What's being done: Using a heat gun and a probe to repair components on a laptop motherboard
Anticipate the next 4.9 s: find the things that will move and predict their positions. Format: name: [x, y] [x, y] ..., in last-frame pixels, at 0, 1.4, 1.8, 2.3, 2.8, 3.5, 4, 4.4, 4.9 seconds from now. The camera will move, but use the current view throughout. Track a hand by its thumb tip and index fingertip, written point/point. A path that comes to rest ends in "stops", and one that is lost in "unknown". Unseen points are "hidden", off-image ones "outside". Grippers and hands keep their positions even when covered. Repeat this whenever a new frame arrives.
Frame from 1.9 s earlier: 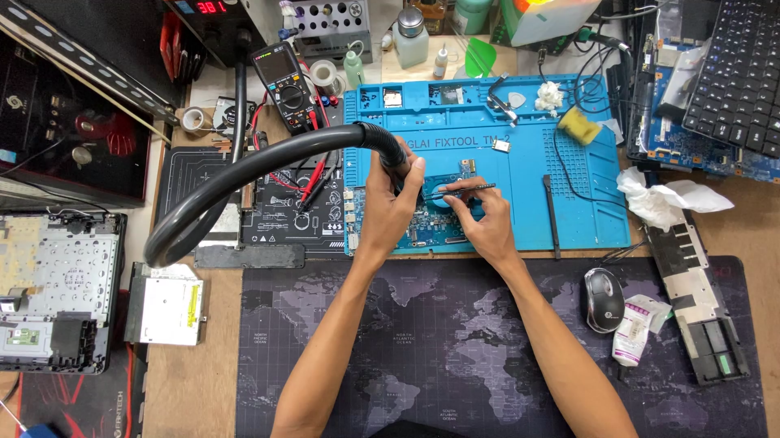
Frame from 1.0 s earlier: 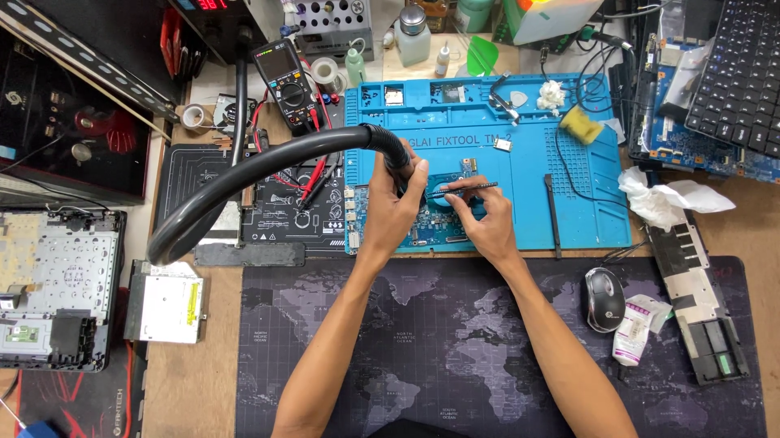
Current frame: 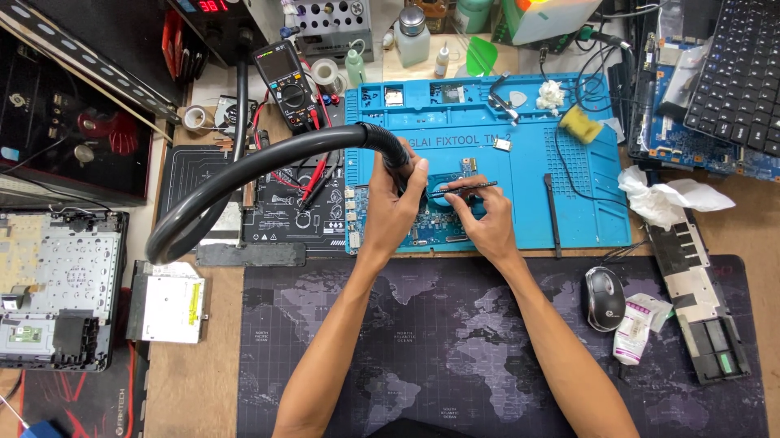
black hot air gun with hose: [391, 148] [379, 148] [371, 147] [385, 151] stops
left hand: [423, 165]/[420, 159] [411, 156]/[406, 150] [402, 153]/[396, 145] [415, 158]/[410, 151] stops

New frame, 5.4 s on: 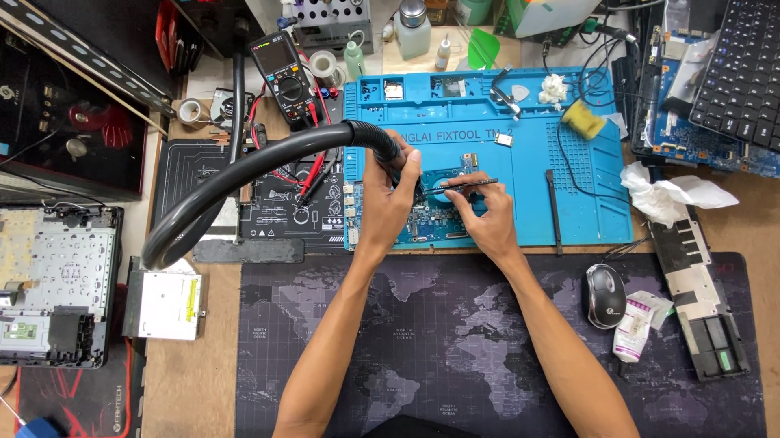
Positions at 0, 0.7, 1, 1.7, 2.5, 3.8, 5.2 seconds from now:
left hand: [415, 157]/[410, 152] [417, 159]/[413, 153] [417, 159]/[412, 153] [413, 161]/[409, 155] [409, 155]/[402, 147] [405, 151]/[398, 142] [425, 154]/[420, 146]

